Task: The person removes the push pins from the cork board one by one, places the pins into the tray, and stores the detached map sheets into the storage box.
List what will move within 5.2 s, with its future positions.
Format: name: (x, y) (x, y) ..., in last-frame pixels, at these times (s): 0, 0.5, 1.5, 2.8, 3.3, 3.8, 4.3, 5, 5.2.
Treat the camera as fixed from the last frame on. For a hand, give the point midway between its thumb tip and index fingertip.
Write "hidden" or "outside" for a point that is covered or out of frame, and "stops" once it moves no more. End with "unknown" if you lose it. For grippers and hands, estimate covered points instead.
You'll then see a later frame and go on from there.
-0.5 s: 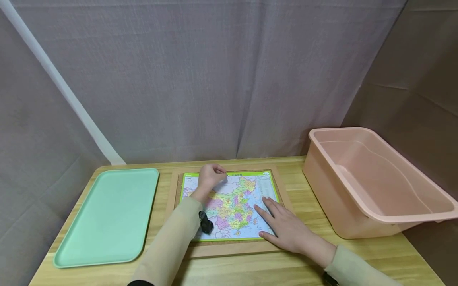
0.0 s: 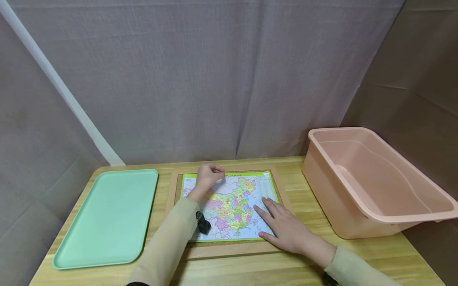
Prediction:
left hand: (231, 174) (229, 172) (221, 171) (205, 170) (199, 169) (192, 169) (184, 170) (177, 172) (176, 173)

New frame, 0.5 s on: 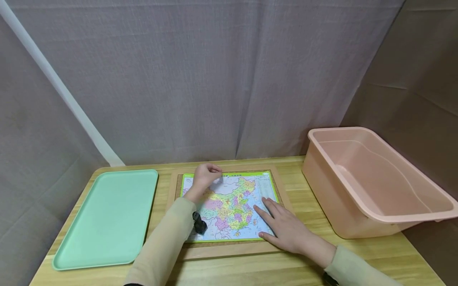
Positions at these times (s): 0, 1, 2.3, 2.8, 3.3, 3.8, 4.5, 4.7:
left hand: (229, 173) (221, 171) (205, 171) (199, 169) (191, 169) (184, 170) (177, 172) (176, 174)

